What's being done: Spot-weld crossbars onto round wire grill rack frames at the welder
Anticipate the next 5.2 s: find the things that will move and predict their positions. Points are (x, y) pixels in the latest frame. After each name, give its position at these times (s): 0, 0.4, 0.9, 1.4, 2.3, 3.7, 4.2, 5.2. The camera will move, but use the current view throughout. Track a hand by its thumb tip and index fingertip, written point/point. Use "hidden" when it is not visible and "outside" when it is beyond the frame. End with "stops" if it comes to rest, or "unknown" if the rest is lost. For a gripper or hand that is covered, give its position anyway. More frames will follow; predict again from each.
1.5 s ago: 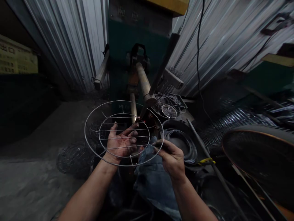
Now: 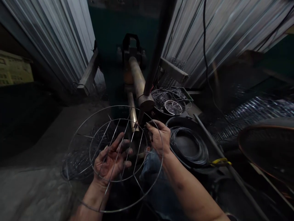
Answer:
round wire grill rack: (117, 153) (117, 153) (115, 147) (115, 147) (111, 137) (110, 140) (112, 141) (114, 136)
left hand: (110, 148)/(123, 134) (111, 146)/(123, 133) (109, 141)/(120, 128) (107, 142)/(124, 130) (108, 136)/(117, 122) (116, 145)/(112, 125) (118, 146)/(112, 127) (92, 177)/(61, 178)
right hand: (147, 123)/(149, 123) (146, 123)/(148, 123) (141, 119)/(143, 119) (147, 134)/(147, 127) (143, 117)/(143, 117) (144, 122)/(145, 122) stops

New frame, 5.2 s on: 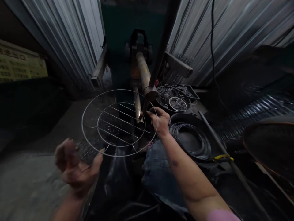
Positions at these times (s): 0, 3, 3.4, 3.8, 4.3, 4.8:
round wire grill rack: hidden (166, 165) (146, 184) (137, 171) (119, 156) (117, 154)
left hand: (103, 154)/(83, 146) (131, 167)/(122, 141) unknown
right hand: (148, 112)/(149, 112) (216, 204)/(205, 182) (147, 181)/(136, 156) (150, 143)/(148, 140) (143, 124)/(144, 131) (153, 129)/(154, 136)

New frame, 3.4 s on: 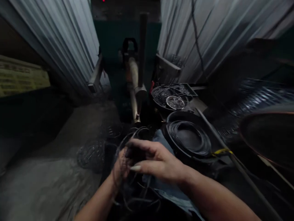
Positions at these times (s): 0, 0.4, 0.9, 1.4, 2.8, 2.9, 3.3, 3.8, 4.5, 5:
round wire grill rack: (133, 171) (135, 167) (117, 153) (114, 151) (124, 140) (123, 140) (120, 137) (118, 135) (119, 136) (115, 130)
right hand: (133, 167)/(126, 149) (146, 141)/(146, 138) (137, 123)/(139, 129) (146, 126)/(148, 133) (147, 115)/(148, 113) (145, 114)/(145, 113) (143, 111)/(143, 110) (140, 109)/(140, 108) (146, 123)/(146, 116) (141, 113)/(142, 112)

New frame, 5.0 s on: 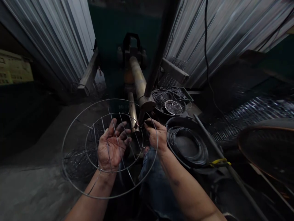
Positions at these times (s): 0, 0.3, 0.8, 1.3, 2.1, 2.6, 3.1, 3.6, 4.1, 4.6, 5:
round wire grill rack: (112, 145) (112, 139) (113, 140) (113, 147) (115, 148) (125, 160) (117, 154) (118, 153) (120, 154) (116, 150) (116, 151)
left hand: (111, 130)/(117, 120) (109, 126)/(116, 117) (110, 126)/(121, 120) (116, 139)/(115, 120) (116, 148)/(114, 124) (116, 140)/(127, 134) (112, 137)/(123, 129) (111, 135)/(127, 129) (115, 145)/(122, 130) (112, 140)/(118, 126) (114, 146)/(128, 132)
right hand: (144, 124)/(145, 122) (143, 121)/(143, 120) (145, 140)/(145, 131) (145, 123)/(145, 123) (151, 145)/(152, 136) (155, 132)/(156, 130) (142, 118)/(141, 116) (145, 124)/(145, 118) (146, 123)/(147, 123) (140, 117)/(141, 117) (155, 139)/(155, 135)

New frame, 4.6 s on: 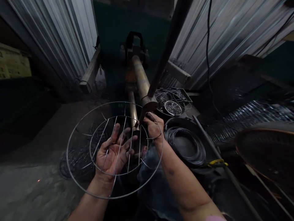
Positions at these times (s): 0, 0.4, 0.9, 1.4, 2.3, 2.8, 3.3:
round wire grill rack: (117, 147) (117, 149) (114, 147) (115, 141) (114, 145) (113, 140) (116, 138)
left hand: (113, 138)/(119, 124) (116, 144)/(129, 130) (120, 141)/(122, 126) (120, 136)/(122, 123) (120, 136)/(120, 120) (120, 132)/(119, 118) (91, 171)/(54, 158)
right hand: (142, 116)/(142, 116) (156, 138)/(156, 134) (149, 121)/(150, 119) (146, 116)/(146, 114) (148, 123)/(149, 121) (145, 119)/(146, 118) (145, 120)/(148, 118)

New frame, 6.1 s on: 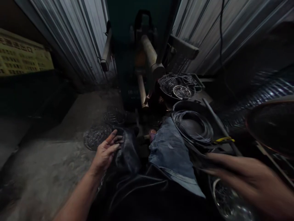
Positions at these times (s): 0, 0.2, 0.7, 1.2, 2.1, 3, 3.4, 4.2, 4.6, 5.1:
round wire grill rack: hidden (145, 139) (145, 139) (135, 125) (143, 120) (136, 119) (136, 122) (130, 117) (130, 117) (131, 115)
left hand: (118, 143)/(117, 132) (127, 140)/(125, 129) (120, 130)/(127, 119) (104, 112)/(124, 108) (121, 101)/(137, 101) (130, 106)/(138, 101) (138, 105)/(146, 103) (133, 100)/(143, 99) stops

